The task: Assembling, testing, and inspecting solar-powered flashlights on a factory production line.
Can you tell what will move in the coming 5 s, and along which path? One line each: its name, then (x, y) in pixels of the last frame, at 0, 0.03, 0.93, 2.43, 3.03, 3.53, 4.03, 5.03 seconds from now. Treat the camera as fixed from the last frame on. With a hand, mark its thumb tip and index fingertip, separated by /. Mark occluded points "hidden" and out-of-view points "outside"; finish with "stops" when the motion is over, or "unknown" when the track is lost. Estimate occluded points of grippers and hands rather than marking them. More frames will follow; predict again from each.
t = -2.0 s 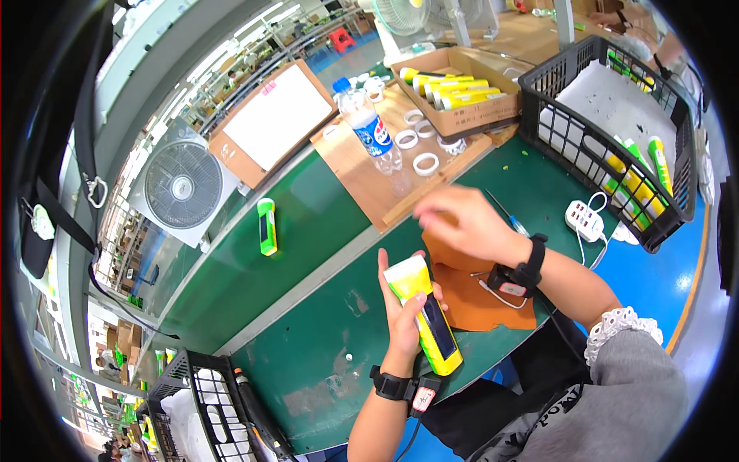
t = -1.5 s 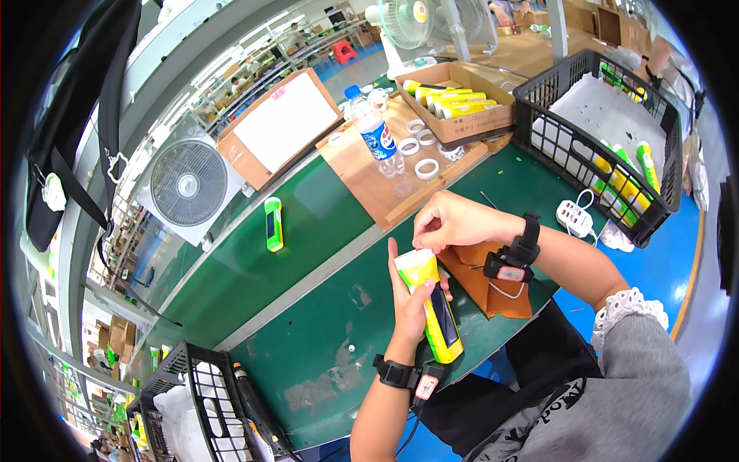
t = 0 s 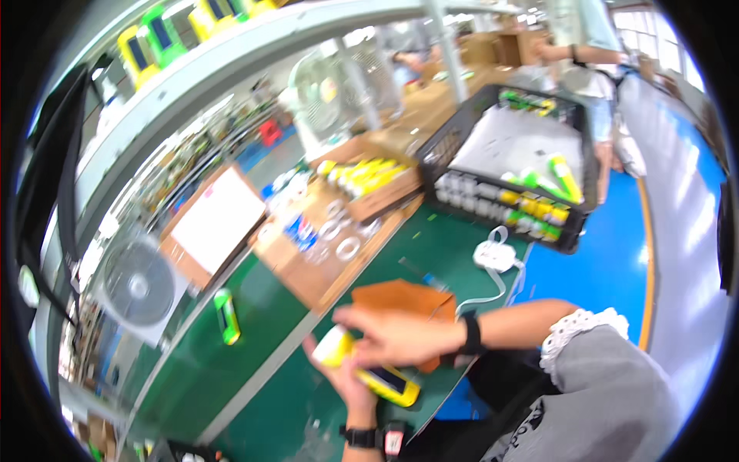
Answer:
yellow and green solar flashlight: (367, 367) (365, 364) (559, 178) stops
yellow and green solar flashlight: (226, 316) (226, 316) (226, 316) (310, 338) (355, 347) (363, 353) (358, 352) (368, 351)
left hand: (348, 352)/(308, 333) (342, 354)/(307, 335) (349, 345)/(353, 341) (309, 336)/(303, 318) (337, 329)/(348, 326) (344, 334)/(359, 331) (338, 331)/(346, 328) (342, 337)/(356, 334)
right hand: (363, 356)/(342, 320) (374, 374)/(346, 329) (579, 194)/(571, 169) (560, 440)/(515, 428) (395, 377)/(370, 355) (411, 390)/(403, 377) (433, 387)/(435, 380) (432, 334)/(421, 325)

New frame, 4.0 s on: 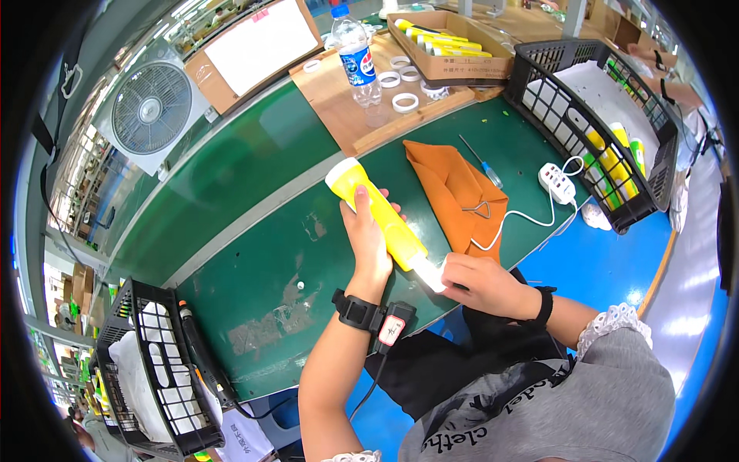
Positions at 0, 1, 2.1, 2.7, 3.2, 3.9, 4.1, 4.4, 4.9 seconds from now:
yellow and green solar flashlight: (379, 216) (391, 218) (380, 213) (403, 212) (402, 182) (402, 218) (408, 212) (419, 208) (402, 218)
white charging cable: (513, 213) (521, 202) (507, 214) (505, 204) (520, 201) (524, 210) (532, 209) (531, 209) (526, 213)
left hand: (361, 186)/(368, 187) (362, 195)/(377, 198) (350, 196)/(356, 189) (367, 195)/(381, 194) unknown
right hand: (443, 289)/(449, 281) (461, 229)/(454, 214) (406, 285)/(409, 272) (413, 249)/(415, 244) (391, 240)/(384, 228) (403, 194)/(403, 184) (410, 186)/(411, 180) (429, 179)/(415, 166) (420, 190)/(417, 184)

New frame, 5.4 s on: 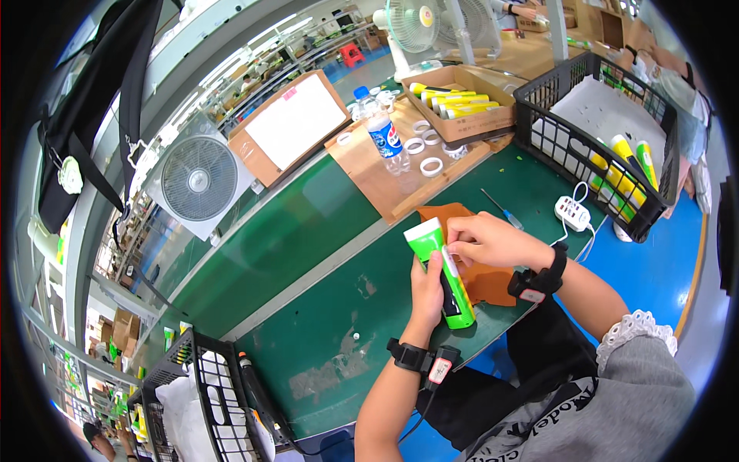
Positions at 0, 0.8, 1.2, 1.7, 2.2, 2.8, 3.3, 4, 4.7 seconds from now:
yellow and green solar flashlight: (441, 274) (411, 269) (415, 272) (431, 268) (444, 274) (617, 225) (682, 123) (613, 161) (621, 163)
left hand: (429, 248)/(442, 246) (386, 249)/(412, 242) (382, 250)/(410, 231) (398, 248)/(420, 232) (431, 262)/(428, 234) (421, 253)/(422, 251) unknown
right hand: (453, 249)/(459, 250) (465, 225)/(470, 226) (456, 313)/(451, 273) (473, 296)/(443, 287) (460, 309)/(454, 287) (603, 248)/(618, 206) (667, 133)/(674, 119) (621, 169)/(612, 146) (459, 236)/(436, 261)

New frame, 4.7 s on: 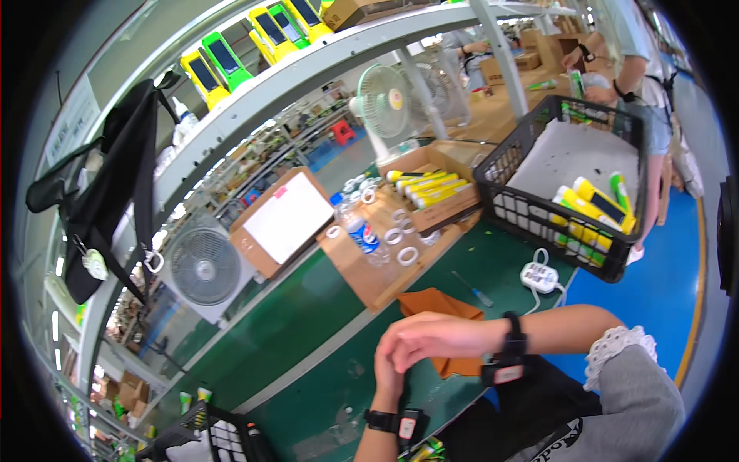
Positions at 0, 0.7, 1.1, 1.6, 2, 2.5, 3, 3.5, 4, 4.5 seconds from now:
left hand: (386, 338)/(395, 326) (371, 345)/(386, 341) (372, 353)/(390, 349) (374, 353)/(390, 354) (373, 352)/(389, 355) (375, 352)/(386, 362) (376, 352)/(386, 359) (385, 344)/(396, 350) (385, 342)/(396, 343) (387, 341)/(394, 333)
right hand: (406, 334)/(391, 354) (371, 336)/(385, 340) (374, 345)/(387, 349) (374, 347)/(386, 351) (374, 347)/(387, 348) (374, 348)/(387, 349) (374, 348)/(386, 348) (378, 340)/(386, 345) (377, 341)/(376, 347) (379, 343)/(380, 348)

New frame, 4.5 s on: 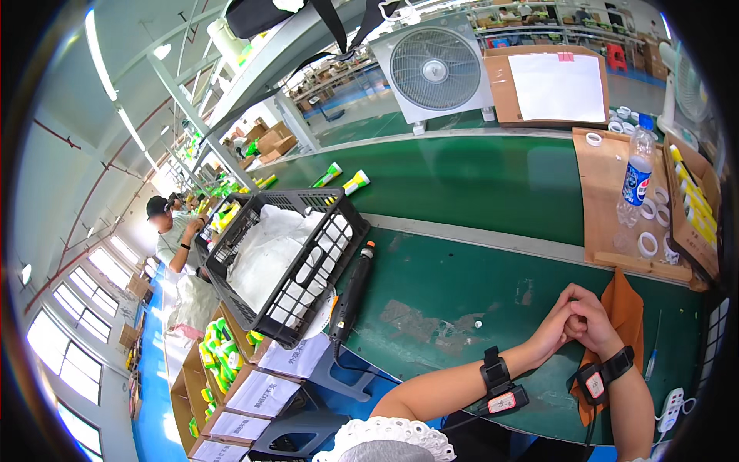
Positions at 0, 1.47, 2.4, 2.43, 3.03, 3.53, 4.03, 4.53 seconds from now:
left hand: (571, 299)/(579, 296) (567, 295)/(581, 307) (567, 296)/(580, 306) (566, 295)/(580, 306) (565, 291)/(573, 320) (563, 298)/(575, 313) stops

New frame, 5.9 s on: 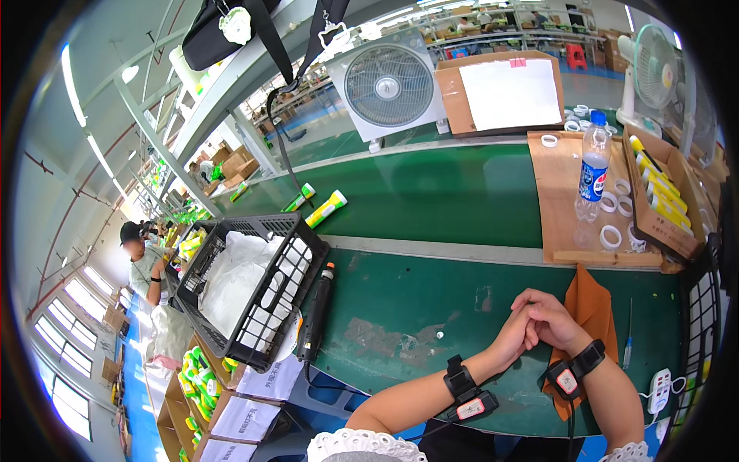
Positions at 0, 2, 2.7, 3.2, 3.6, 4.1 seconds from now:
left hand: (528, 300)/(540, 311) (524, 286)/(526, 279) (538, 296)/(544, 302) (537, 285)/(538, 299) (540, 286)/(542, 286) (543, 283)/(545, 285)
right hand: (532, 309)/(515, 308) (534, 290)/(505, 280) (515, 321)/(489, 303) (519, 308)/(497, 294) (514, 313)/(498, 300) (524, 317)/(503, 304)

